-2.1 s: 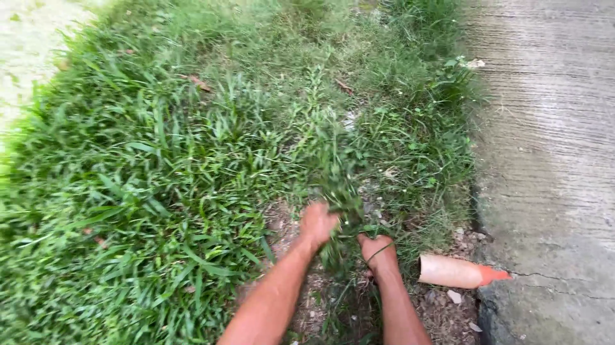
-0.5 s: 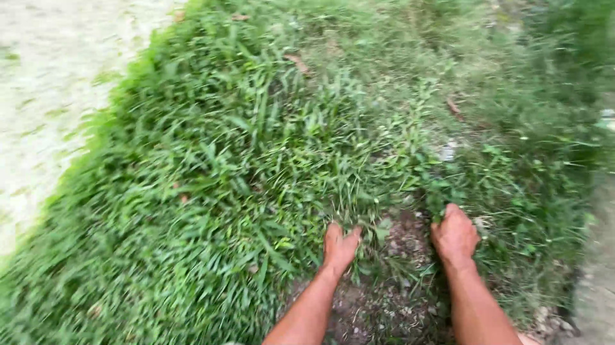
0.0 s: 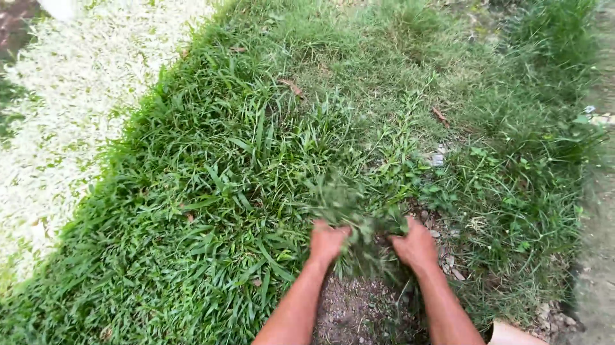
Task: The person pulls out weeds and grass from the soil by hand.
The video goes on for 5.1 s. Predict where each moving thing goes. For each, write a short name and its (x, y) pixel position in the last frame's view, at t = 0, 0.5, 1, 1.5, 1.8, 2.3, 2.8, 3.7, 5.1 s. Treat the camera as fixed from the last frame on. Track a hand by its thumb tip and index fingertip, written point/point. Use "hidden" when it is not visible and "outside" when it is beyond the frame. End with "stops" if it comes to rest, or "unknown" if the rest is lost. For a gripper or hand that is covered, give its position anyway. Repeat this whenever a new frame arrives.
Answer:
large bunch of leafy weeds and grass: (352, 222) (375, 214) (379, 245) (375, 218) (369, 216) (382, 252) (378, 248) (370, 226) (392, 239)
left hand: (347, 227)/(338, 223) (362, 221)/(358, 214) (371, 262)/(363, 259) (357, 217)/(357, 201) (348, 212)/(349, 195) (371, 269)/(368, 263) (382, 267)/(373, 261) (379, 243)/(363, 232) (378, 222)/(377, 210)
right hand: (389, 236)/(398, 224) (390, 236)/(398, 230) (397, 230)/(403, 239) (398, 242)/(400, 238) (388, 232)/(396, 229) (387, 237)/(396, 228) (396, 228)/(391, 222) (431, 218)/(423, 227) (382, 217)/(392, 197)

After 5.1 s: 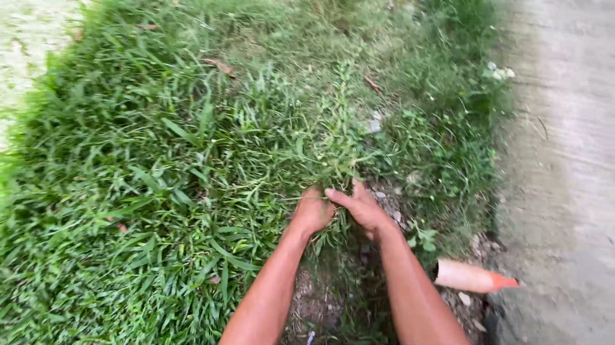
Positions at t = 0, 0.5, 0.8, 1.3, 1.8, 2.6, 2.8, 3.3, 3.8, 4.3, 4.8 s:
large bunch of leafy weeds and grass: (337, 211) (375, 296) (387, 318) (352, 317) (341, 261) stops
small tuft of green weeds: hidden hidden hidden hidden hidden (325, 177) (326, 173) (327, 176) (329, 176) (315, 149) (319, 178)
left hand: (328, 199)/(325, 188) (394, 232)/(373, 213) (379, 272)/(377, 246) (359, 304)/(367, 279) (320, 190)/(306, 169) (333, 187)/(329, 197) (335, 179)/(319, 165) (326, 182)/(323, 189) (334, 186)/(328, 188) (305, 166)/(300, 148) (313, 195)/(312, 194)
right hand: (329, 192)/(337, 173) (379, 306)/(383, 271) (401, 266)/(401, 251) (338, 241)/(333, 231) (370, 244)/(355, 230) (334, 208)/(331, 206) (335, 207)/(333, 205) (336, 208)/(334, 205) (339, 208)/(337, 206) stops

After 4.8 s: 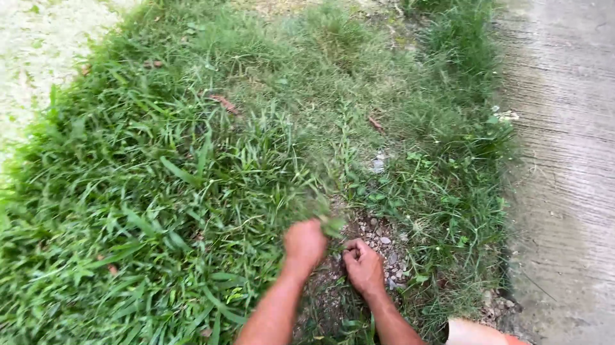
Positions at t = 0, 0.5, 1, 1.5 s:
small tuft of green weeds: (325, 217) (329, 208) (341, 183) (351, 173)
left hand: (318, 235)/(316, 233) (332, 218)/(332, 209) (348, 190)/(334, 181) (349, 199)/(346, 195)

